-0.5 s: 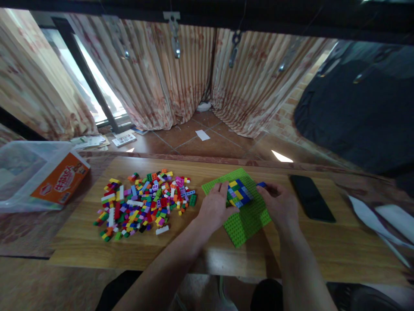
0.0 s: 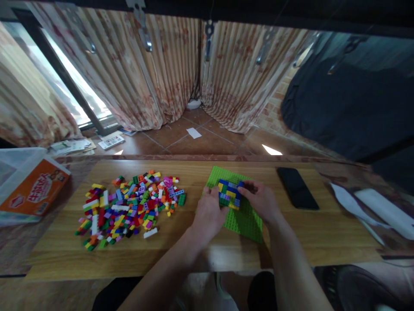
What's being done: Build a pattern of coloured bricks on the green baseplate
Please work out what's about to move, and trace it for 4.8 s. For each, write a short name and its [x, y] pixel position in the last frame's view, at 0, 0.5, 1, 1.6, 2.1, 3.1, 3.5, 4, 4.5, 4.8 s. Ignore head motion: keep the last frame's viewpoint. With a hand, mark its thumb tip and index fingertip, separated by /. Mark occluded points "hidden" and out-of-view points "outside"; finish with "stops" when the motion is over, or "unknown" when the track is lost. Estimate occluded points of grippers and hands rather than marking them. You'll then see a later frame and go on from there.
green studded baseplate: [234, 201] [227, 207] [228, 204] [239, 207] [237, 204] [236, 210] [230, 211] [223, 212] stops
blue brick: [241, 185] [229, 189] [233, 188] [269, 182] [255, 173] [242, 179] [233, 190] [228, 194] [217, 194] [217, 195]
left hand: [224, 207]/[221, 191] [213, 219]/[212, 198] [223, 225]/[217, 195] [212, 206]/[212, 189] [230, 240]/[230, 221] [254, 270]/[254, 246] [247, 275]/[246, 249] [235, 271]/[235, 250] [233, 264]/[234, 249] [230, 261]/[234, 250]
right hand: [239, 187]/[241, 184] [229, 195]/[228, 188] [232, 192]/[232, 186] [263, 181]/[266, 182] [251, 173]/[252, 173] [239, 182]/[241, 177] [233, 197]/[231, 188] [225, 199]/[225, 189] [219, 197]/[216, 193] [220, 197]/[217, 193]

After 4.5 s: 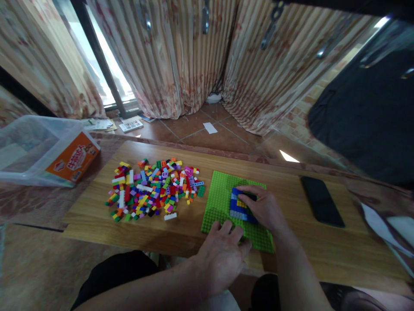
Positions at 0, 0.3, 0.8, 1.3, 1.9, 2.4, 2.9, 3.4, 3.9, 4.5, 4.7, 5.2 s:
left hand: [247, 261]/[249, 247] [245, 257]/[249, 248] [245, 257]/[243, 248] [231, 188]/[233, 186] [232, 191]/[236, 189] [227, 188]/[234, 188] [226, 191]/[232, 188] [220, 188]/[226, 184] [178, 167]/[183, 162] [183, 170]/[188, 170] [187, 171]/[192, 171] [180, 167]/[184, 165]
right hand: [239, 194]/[236, 190] [240, 194]/[236, 190] [238, 195]/[235, 190] [239, 194]/[234, 190] [239, 194]/[233, 190] [264, 188]/[259, 188] [251, 188]/[248, 189] [252, 183]/[249, 184] [209, 192]/[207, 188] [199, 193]/[196, 187] [199, 193]/[196, 188] [203, 192]/[199, 186]

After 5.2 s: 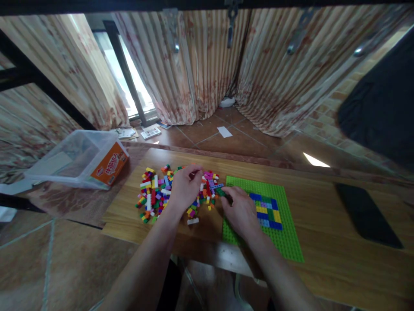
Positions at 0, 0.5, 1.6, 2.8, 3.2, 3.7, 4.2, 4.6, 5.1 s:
dark green brick: hidden hidden hidden hidden [192, 167] [230, 186] [239, 194] [262, 192] [266, 217]
left hand: [202, 172]/[206, 170] [180, 163]/[182, 158] [155, 171]/[160, 170] [177, 173]/[184, 165] [192, 171]/[192, 158] [226, 190]/[229, 175] [233, 195]/[235, 183] [233, 191]/[235, 184] [244, 206]/[249, 205]
right hand: [225, 197]/[220, 191] [220, 196]/[219, 193] [194, 217]/[189, 216] [197, 212]/[191, 213] [203, 200]/[197, 201] [229, 190]/[221, 189] [233, 199]/[229, 190] [258, 197]/[256, 193] [267, 221]/[262, 216]

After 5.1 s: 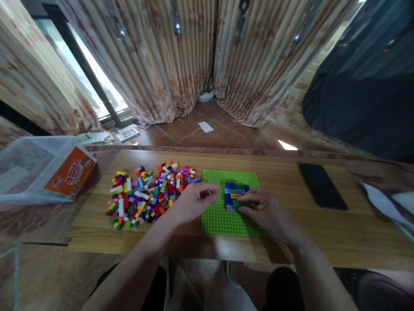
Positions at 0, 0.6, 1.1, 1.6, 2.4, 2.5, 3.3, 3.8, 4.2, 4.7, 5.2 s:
dark green brick: [196, 188] [196, 188] [196, 188] [196, 188] [196, 188] [196, 188] [196, 186] [245, 179] [239, 187] stops
left hand: [216, 197]/[222, 195] [224, 203]/[230, 195] [229, 207]/[228, 195] [228, 204]/[226, 198] [165, 160]/[166, 162] [164, 161]/[166, 162] [178, 170]/[178, 169] [196, 179]/[197, 177] [201, 180]/[204, 181] stops
right hand: [239, 207]/[236, 203] [234, 210]/[229, 207] [234, 210]/[229, 208] [238, 205]/[234, 199] [203, 200]/[199, 200] [201, 197]/[197, 196] [200, 190]/[196, 183] [246, 183]/[243, 175] [238, 192]/[235, 183] stops

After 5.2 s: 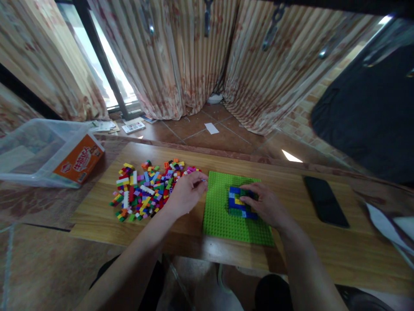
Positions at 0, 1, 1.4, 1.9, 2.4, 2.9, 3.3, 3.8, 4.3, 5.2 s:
left hand: [208, 185]/[211, 184] [167, 157]/[167, 155] [165, 164]/[167, 163] [152, 173]/[162, 169] [165, 185]/[174, 182] [135, 161]/[140, 158] [132, 162]/[137, 159] [136, 164]/[144, 166] [135, 165]/[142, 164] [180, 187]/[179, 193]
right hand: [241, 197]/[238, 189] [254, 178]/[250, 177] [209, 190]/[204, 188] [174, 209]/[170, 200] [186, 199]/[184, 193] [171, 205]/[167, 194] [167, 204]/[166, 189] [150, 219]/[139, 210] [155, 214]/[147, 209] [177, 188]/[181, 191]

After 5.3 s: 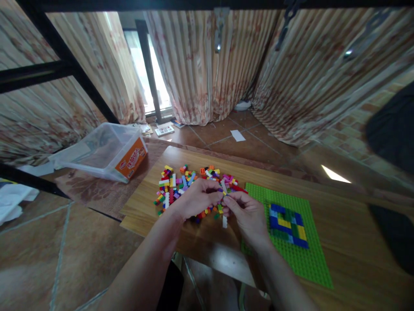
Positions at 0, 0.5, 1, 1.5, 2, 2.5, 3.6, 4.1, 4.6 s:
long yellow brick: hidden hidden hidden hidden hidden hidden [225, 190] [232, 189] [234, 189]
left hand: [226, 197]/[223, 203] [217, 189]/[214, 199] [232, 193]/[230, 200] [237, 196]/[233, 197] [222, 193]/[221, 198] [202, 182]/[199, 184] [217, 193]/[229, 191] [229, 195]/[231, 196] [228, 190]/[227, 187]
right hand: [223, 197]/[224, 201] [222, 204]/[219, 198] [229, 194]/[227, 192] [233, 194]/[230, 192] [229, 197]/[226, 195] [221, 198]/[218, 194] [230, 190]/[227, 188] [230, 192]/[228, 192] [231, 192]/[230, 191]

